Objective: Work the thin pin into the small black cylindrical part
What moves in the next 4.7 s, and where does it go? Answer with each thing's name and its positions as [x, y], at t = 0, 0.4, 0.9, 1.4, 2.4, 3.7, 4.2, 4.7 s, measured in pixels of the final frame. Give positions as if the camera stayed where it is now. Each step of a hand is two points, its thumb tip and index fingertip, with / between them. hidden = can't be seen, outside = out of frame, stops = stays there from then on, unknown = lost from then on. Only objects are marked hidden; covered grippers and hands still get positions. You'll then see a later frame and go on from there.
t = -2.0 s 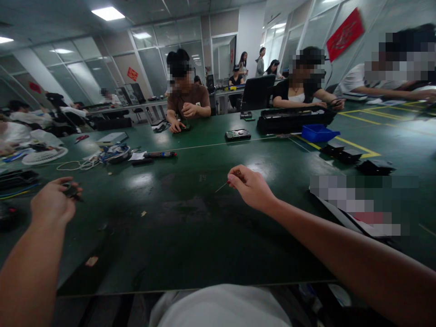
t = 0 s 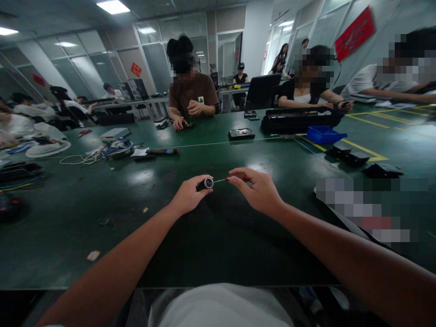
right hand: [231, 178]/[228, 174] [233, 174]/[231, 175] [235, 170]/[234, 177] [232, 180]/[227, 180] [237, 167]/[235, 173] [237, 171]/[236, 175] stops

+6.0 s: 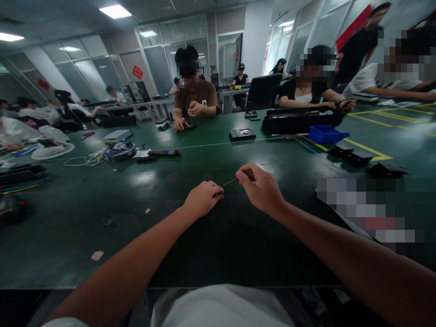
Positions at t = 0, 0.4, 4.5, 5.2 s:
small black cylindrical part: [217, 194] [209, 190] hidden hidden

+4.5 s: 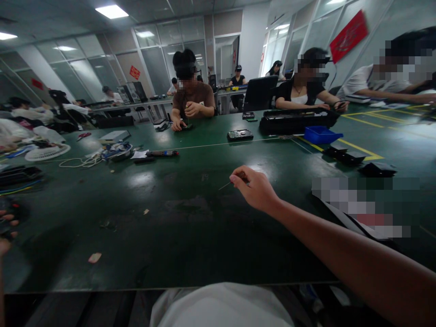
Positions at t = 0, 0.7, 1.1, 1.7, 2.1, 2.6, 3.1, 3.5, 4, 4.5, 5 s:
thin pin tool with red handle: [230, 183] [230, 184] [230, 183] [235, 176] [237, 170] [231, 179] stops
small black cylindrical part: hidden hidden [41, 200] [185, 174] [211, 183] stops
right hand: [231, 177]/[232, 179] [231, 177]/[231, 180] [231, 177]/[231, 180] [237, 170]/[238, 173] [240, 167]/[240, 168] [237, 177]/[232, 176] [234, 177]/[232, 178] [236, 180]/[231, 180] [235, 177]/[229, 174] stops

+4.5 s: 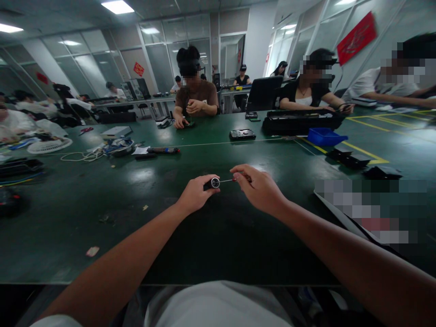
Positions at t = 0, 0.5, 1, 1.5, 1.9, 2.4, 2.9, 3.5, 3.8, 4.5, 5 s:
right hand: [235, 175]/[230, 173] [235, 176]/[230, 172] [235, 175]/[232, 178] [237, 176]/[230, 173] [243, 163]/[240, 169] [236, 169]/[234, 172] [235, 172]/[233, 172] [235, 172]/[232, 173] [241, 169]/[238, 171] stops

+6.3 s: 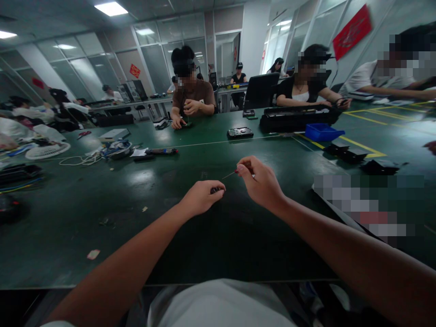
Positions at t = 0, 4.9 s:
right hand: [239, 165]/[237, 168] [232, 172]/[231, 174]

